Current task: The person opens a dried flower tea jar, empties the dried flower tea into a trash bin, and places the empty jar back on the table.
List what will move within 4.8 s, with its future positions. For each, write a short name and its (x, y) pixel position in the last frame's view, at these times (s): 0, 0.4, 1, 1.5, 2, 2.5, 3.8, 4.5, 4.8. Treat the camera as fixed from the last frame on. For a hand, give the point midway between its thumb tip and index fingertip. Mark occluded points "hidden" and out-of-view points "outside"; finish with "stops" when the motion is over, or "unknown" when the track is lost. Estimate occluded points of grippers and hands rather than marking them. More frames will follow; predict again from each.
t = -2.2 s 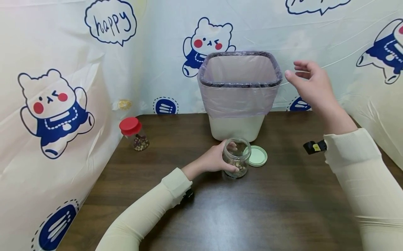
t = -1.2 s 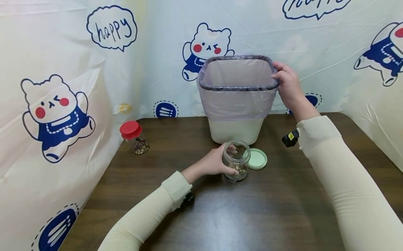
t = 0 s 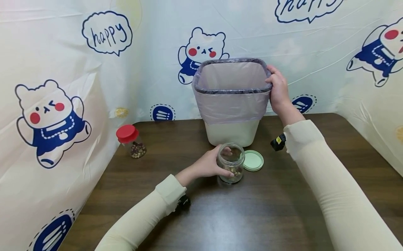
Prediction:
clear glass jar: (230, 164) (226, 159) (210, 146) (188, 129) (173, 104) (171, 78) (195, 56) stops
left hand: (226, 163) (222, 159) (206, 144) (184, 123) (170, 96) (169, 71) (194, 55) (197, 54) (199, 56)

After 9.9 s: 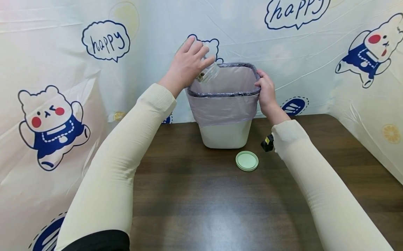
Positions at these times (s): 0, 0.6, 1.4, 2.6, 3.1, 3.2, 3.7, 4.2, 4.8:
clear glass jar: (200, 61) (200, 61) (202, 61) (205, 62) (207, 63) (207, 63) (208, 63) (209, 64) (210, 67)
left hand: (195, 61) (196, 60) (200, 62) (203, 63) (206, 64) (206, 64) (206, 64) (207, 65) (207, 69)

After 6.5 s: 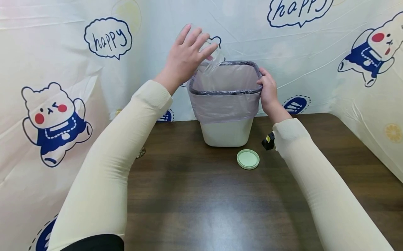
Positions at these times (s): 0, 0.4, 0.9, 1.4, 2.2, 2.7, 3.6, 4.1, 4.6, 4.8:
clear glass jar: (200, 52) (197, 52) (193, 53) (186, 53) (171, 72) (171, 88) (184, 107) (192, 120) (200, 128) (203, 131)
left hand: (200, 46) (196, 47) (191, 50) (183, 50) (167, 64) (167, 83) (179, 103) (187, 117) (196, 125) (199, 129)

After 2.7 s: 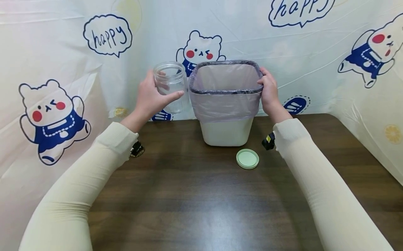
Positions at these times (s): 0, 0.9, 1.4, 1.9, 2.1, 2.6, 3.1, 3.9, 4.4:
clear glass jar: (171, 86) (184, 106) (192, 119) (200, 128) (203, 130) (210, 139) (214, 144) (215, 147) (216, 149)
left hand: (167, 81) (179, 102) (188, 116) (197, 124) (200, 128) (207, 135) (210, 141) (211, 144) (211, 146)

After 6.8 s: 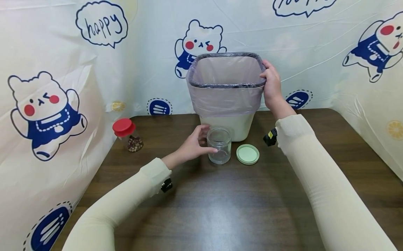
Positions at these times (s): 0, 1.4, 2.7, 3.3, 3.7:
left hand: (207, 137) (142, 103) (112, 127) (123, 132) (124, 131)

